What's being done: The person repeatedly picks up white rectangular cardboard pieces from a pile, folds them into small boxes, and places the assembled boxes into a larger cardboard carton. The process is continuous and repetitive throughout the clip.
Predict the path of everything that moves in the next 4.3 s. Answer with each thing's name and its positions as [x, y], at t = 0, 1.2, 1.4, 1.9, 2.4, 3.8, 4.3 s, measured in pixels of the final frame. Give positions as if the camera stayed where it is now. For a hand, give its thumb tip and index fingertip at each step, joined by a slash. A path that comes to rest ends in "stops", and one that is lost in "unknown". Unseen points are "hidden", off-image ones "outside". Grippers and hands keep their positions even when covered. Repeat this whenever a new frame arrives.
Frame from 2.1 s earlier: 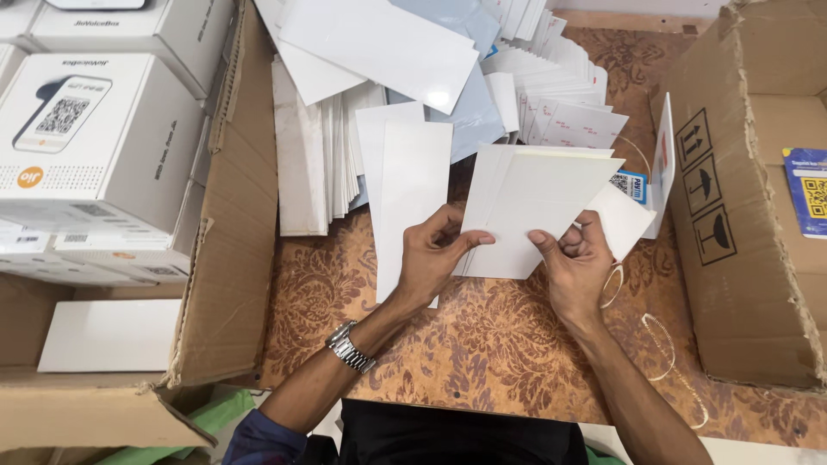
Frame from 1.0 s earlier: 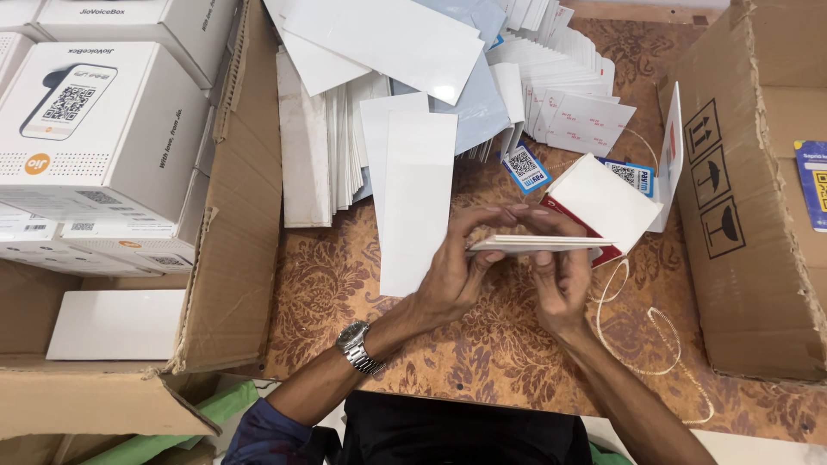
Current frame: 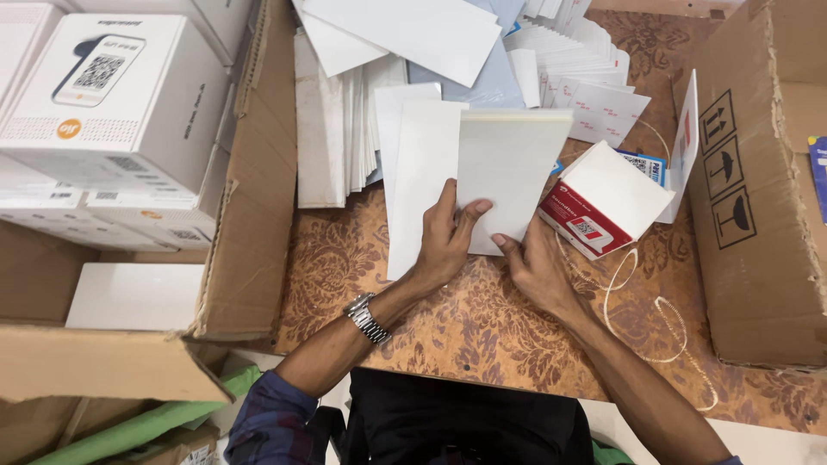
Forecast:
stack of white cardboard sheets: [508, 178] [248, 289] [126, 288] [49, 316] [102, 319] stops
stack of white cardboard sheets: [421, 181] [421, 181] [421, 181] [421, 181] [421, 181] [421, 181] [408, 209]
left hand: [483, 202]/[478, 198] [76, 297]/[7, 235] outside outside outside/[18, 301] outside [292, 300]/[311, 277]
right hand: [499, 236]/[505, 212] [353, 314]/[331, 260] [175, 312]/[172, 243] [42, 298]/[41, 265] [142, 302]/[175, 289] [147, 315]/[108, 306] [392, 253]/[416, 222]

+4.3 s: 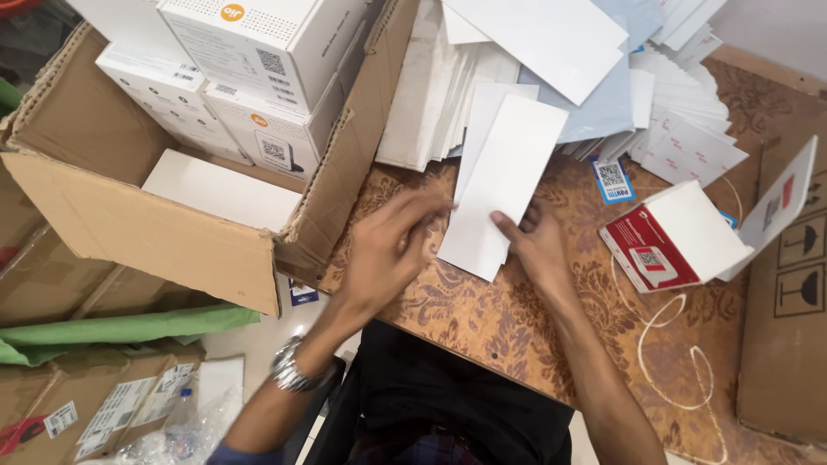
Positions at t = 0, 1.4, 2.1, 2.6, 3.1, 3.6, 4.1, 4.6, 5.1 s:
stack of white cardboard sheets: [504, 185] [589, 162] [621, 185] [554, 131] [599, 183] [599, 186] [579, 188] [563, 215] [572, 241]
single white cardboard sheet: [478, 142] [478, 142] [483, 163] [686, 177] [622, 197] [614, 186] [587, 184] [573, 207] [581, 237]
left hand: [422, 219]/[451, 202] [535, 193]/[539, 182] [532, 207]/[548, 195] [503, 177]/[511, 158] [539, 207]/[548, 194] [534, 211]/[543, 187] [536, 206]/[537, 175] [474, 132]/[475, 112] [533, 211]/[546, 204]
right hand: [497, 215]/[521, 195] [595, 207]/[588, 204] [580, 185]/[577, 176] [784, 180]/[778, 173] [648, 174]/[700, 154] [621, 187]/[653, 168] [572, 216]/[595, 187] [597, 248]/[598, 199] [584, 273]/[574, 218]

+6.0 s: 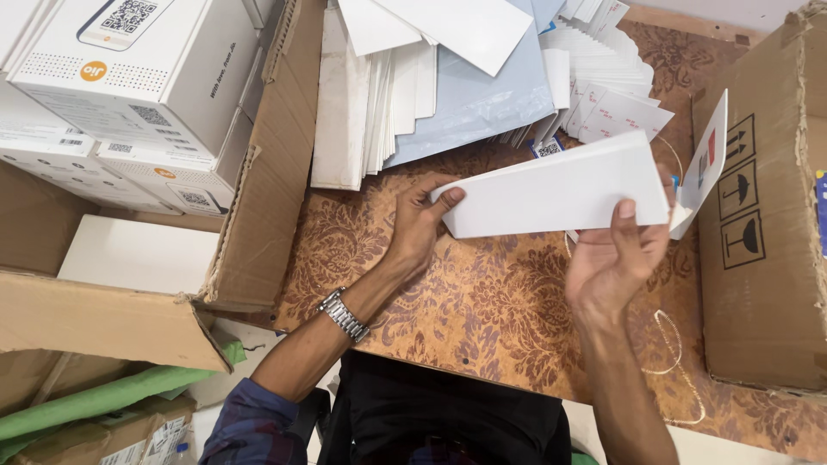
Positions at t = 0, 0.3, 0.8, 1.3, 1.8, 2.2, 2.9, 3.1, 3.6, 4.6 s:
stack of white cardboard sheets: [556, 191] [578, 182] [538, 170] [485, 147] [253, 205] [10, 240] [107, 260] [112, 258] [108, 260] [133, 256]
single white cardboard sheet: [556, 194] [578, 182] [538, 170] [485, 147] [253, 205] [10, 240] [107, 260] [112, 258] [108, 260] [133, 256]
left hand: [459, 192]/[464, 188] [475, 201]/[484, 198] [476, 212]/[482, 172] [447, 198]/[446, 173] [34, 306]/outside outside [10, 235]/[62, 211] [7, 242]/[61, 220] outside/[60, 219] [46, 236]/[95, 223]
right hand: [620, 204]/[651, 164] [550, 205]/[592, 179] [509, 216]/[548, 179] [498, 224]/[529, 174] [355, 227]/[317, 174] [120, 210]/[68, 184] [183, 233]/[174, 222] [173, 244]/[200, 234] [169, 275]/[175, 221] [180, 243]/[158, 249]

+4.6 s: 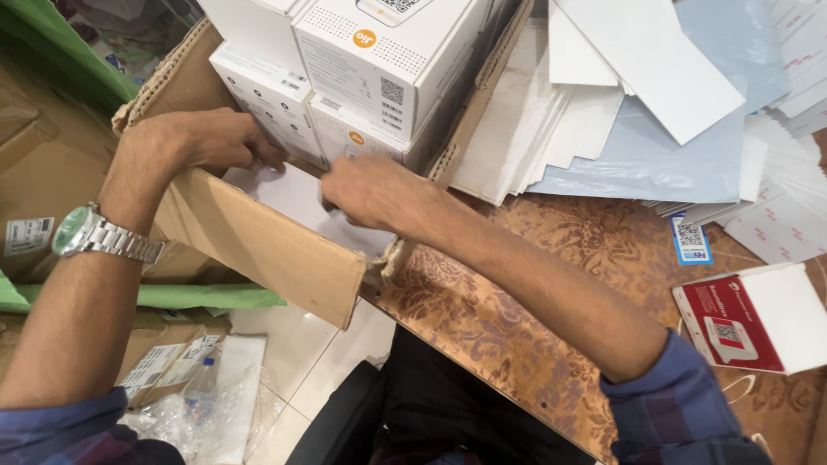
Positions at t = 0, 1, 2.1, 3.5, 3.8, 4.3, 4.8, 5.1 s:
stack of white cardboard sheets: [653, 62] [633, 51] [549, 144] [597, 198] [610, 197] [615, 221] [639, 262] [649, 292]
left hand: [247, 160]/[280, 162] [604, 247]/[608, 197] [544, 177]/[537, 157] [606, 238]/[593, 204] [611, 241]/[593, 205] [613, 264]/[609, 242] [635, 300]/[648, 256] [645, 326]/[653, 289]
right hand: [351, 208]/[331, 205] [650, 140]/[702, 99] [621, 92]/[690, 45] [654, 290]/[663, 280] [666, 290]/[661, 291] [641, 298]/[644, 284] [669, 305]/[684, 289] [667, 322]/[694, 294]

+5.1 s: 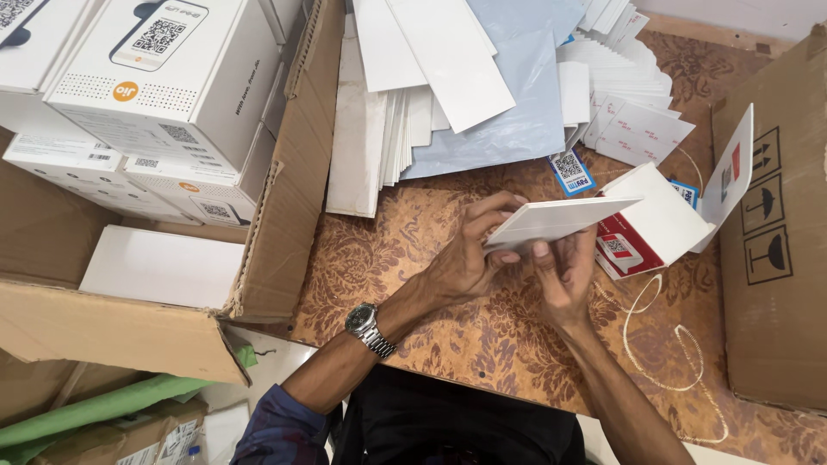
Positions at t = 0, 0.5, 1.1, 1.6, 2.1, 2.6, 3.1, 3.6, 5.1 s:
stack of white cardboard sheets: [556, 221] [532, 218] [524, 246] [526, 237] [542, 203] [555, 194] [539, 194] [541, 196] [479, 171]
left hand: [519, 256]/[511, 221] [499, 238]/[501, 207] [443, 195]/[454, 162] [441, 173]/[439, 148] [507, 231]/[511, 214] [503, 224]/[504, 213] [494, 220]/[497, 206] [497, 221]/[502, 207] [460, 216]/[463, 194]
right hand: [539, 245]/[554, 212] [530, 238]/[544, 208] [525, 280]/[510, 215] [539, 254]/[530, 219] [545, 229]/[558, 199] [568, 219]/[577, 200] [567, 219]/[578, 200] [563, 220]/[567, 200] [524, 243]/[540, 193]

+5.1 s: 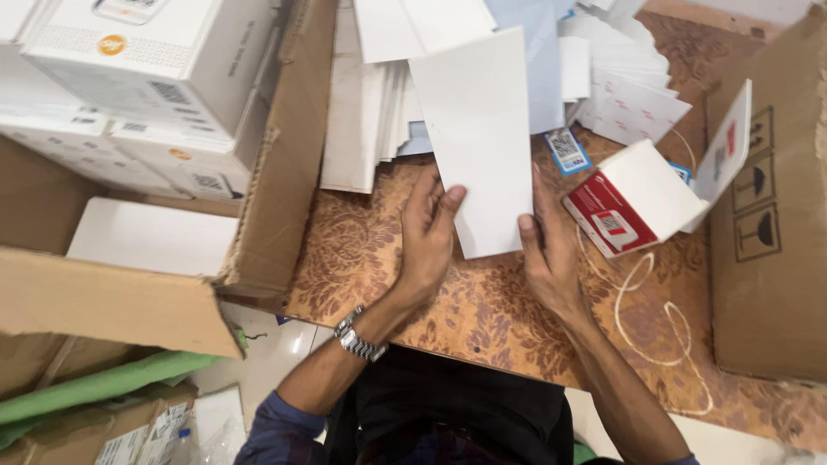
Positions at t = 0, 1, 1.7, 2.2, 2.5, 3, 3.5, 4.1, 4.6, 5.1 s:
stack of white cardboard sheets: [481, 142] [57, 219] [117, 239] [121, 247] [110, 252] [116, 239] [128, 241] stops
stack of white cardboard sheets: [446, 19] [446, 19] [446, 19] [446, 19] [446, 19] [446, 19] [446, 19] [446, 26] [465, 135] [507, 154]
left hand: [460, 189]/[463, 168] outside [14, 208]/[66, 198] outside/[77, 194] outside/[66, 202] outside/[64, 190] outside/[38, 173] [321, 256]/[364, 241] [448, 162]/[441, 129] [466, 182]/[475, 180]
right hand: [522, 218]/[539, 169] [105, 174]/[74, 158] [162, 228]/[205, 221] [194, 244]/[177, 215] [217, 259]/[141, 237] [203, 259]/[174, 208] [174, 160]/[141, 145] [431, 119]/[490, 56] [460, 229]/[517, 171] [501, 210]/[506, 203]

